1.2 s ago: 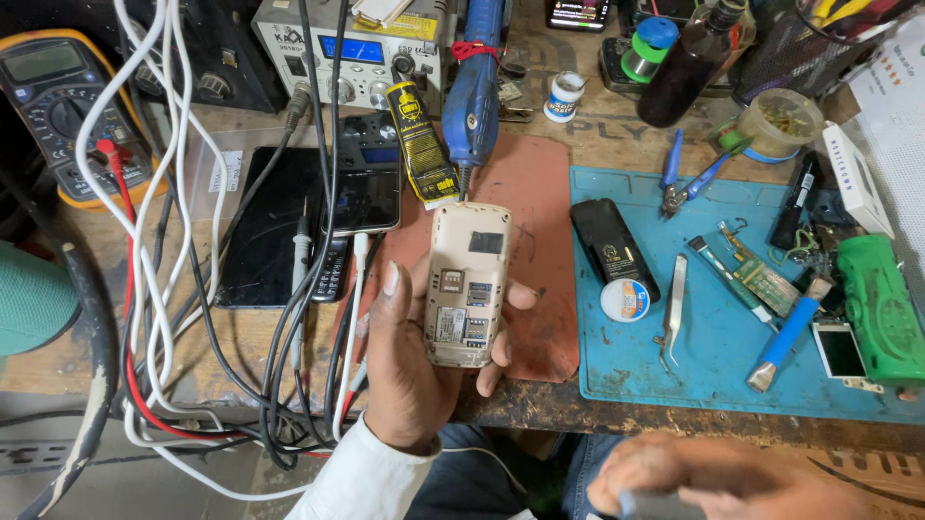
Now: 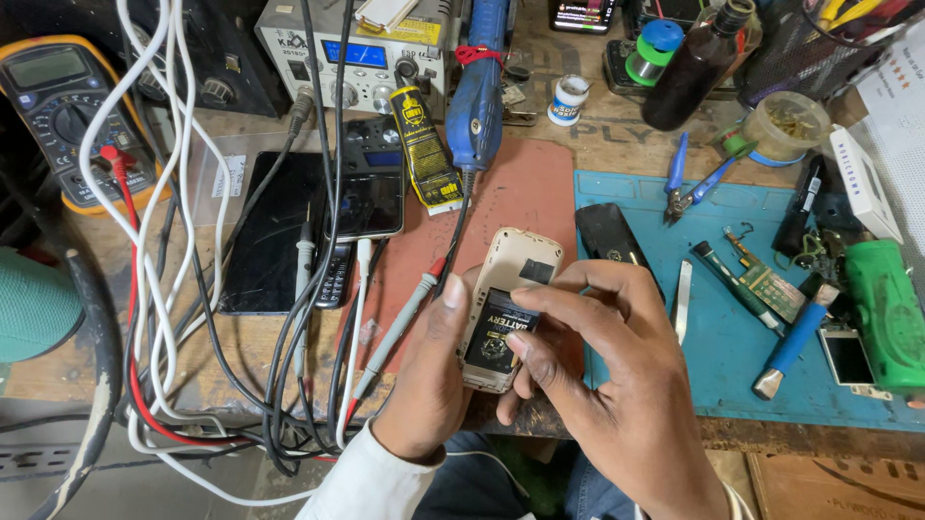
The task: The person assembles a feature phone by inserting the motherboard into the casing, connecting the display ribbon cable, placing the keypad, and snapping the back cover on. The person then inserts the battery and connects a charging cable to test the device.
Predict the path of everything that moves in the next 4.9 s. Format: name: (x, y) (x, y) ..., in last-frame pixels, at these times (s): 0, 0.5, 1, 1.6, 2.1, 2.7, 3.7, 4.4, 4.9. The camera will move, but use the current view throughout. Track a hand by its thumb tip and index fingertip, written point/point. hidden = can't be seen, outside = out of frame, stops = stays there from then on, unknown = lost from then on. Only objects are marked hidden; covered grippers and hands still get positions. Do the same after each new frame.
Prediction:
black and beige feature phone: (509, 308) (483, 313) (470, 310) (461, 300) (455, 305) (435, 298) (439, 310) (444, 309) (509, 308)
black phone battery: (500, 332) (481, 337) (471, 335) (466, 323) hidden hidden hidden hidden hidden
white charging cable: (494, 459) (494, 459) (491, 458) (493, 461) (574, 497) (491, 518) (496, 497) (513, 489) (542, 463)
left hand: (455, 282)/(533, 285) (462, 292)/(503, 273) (457, 291)/(488, 264) (438, 270)/(480, 247) (442, 275)/(465, 265) (397, 249)/(434, 274) (399, 253)/(444, 292) (451, 270)/(443, 273) (510, 301)/(506, 287)
right hand: (524, 348)/(530, 296) (506, 502)/(509, 475) (498, 487)/(505, 470) (518, 509)/(524, 492) (529, 498)/(513, 479) (506, 472)/(529, 453) (490, 412)/(502, 380) (496, 401)/(499, 377) (545, 362)/(553, 322)

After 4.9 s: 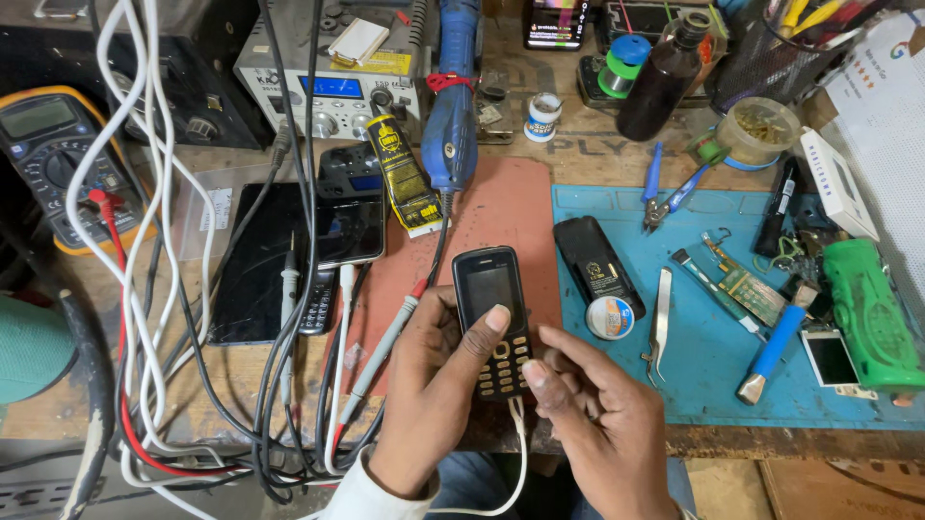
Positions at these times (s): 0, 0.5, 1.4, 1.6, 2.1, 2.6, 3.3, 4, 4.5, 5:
black and beige feature phone: (494, 324) (518, 329) (511, 329) (509, 330) (512, 339) (525, 335) (450, 342) (453, 368) (456, 368) (462, 366)
white charging cable: (522, 480) (534, 471) (530, 478) (530, 478) (524, 483) (543, 481) (497, 495) (497, 506) (500, 503) (502, 500)
left hand: (495, 317)/(491, 302) (521, 322)/(520, 310) (517, 323)/(512, 308) (514, 325)/(509, 309) (519, 337)/(514, 324) (524, 359)/(521, 319) (446, 360)/(448, 327) (447, 388)/(443, 345) (453, 390)/(451, 347) (461, 383)/(459, 348)
right hand: (535, 374)/(543, 333) (561, 378)/(561, 344) (553, 377)/(552, 344) (551, 378)/(552, 347) (541, 357)/(531, 348) (552, 343)/(536, 339) (560, 351)/(540, 338) (560, 361)/(536, 352) stops

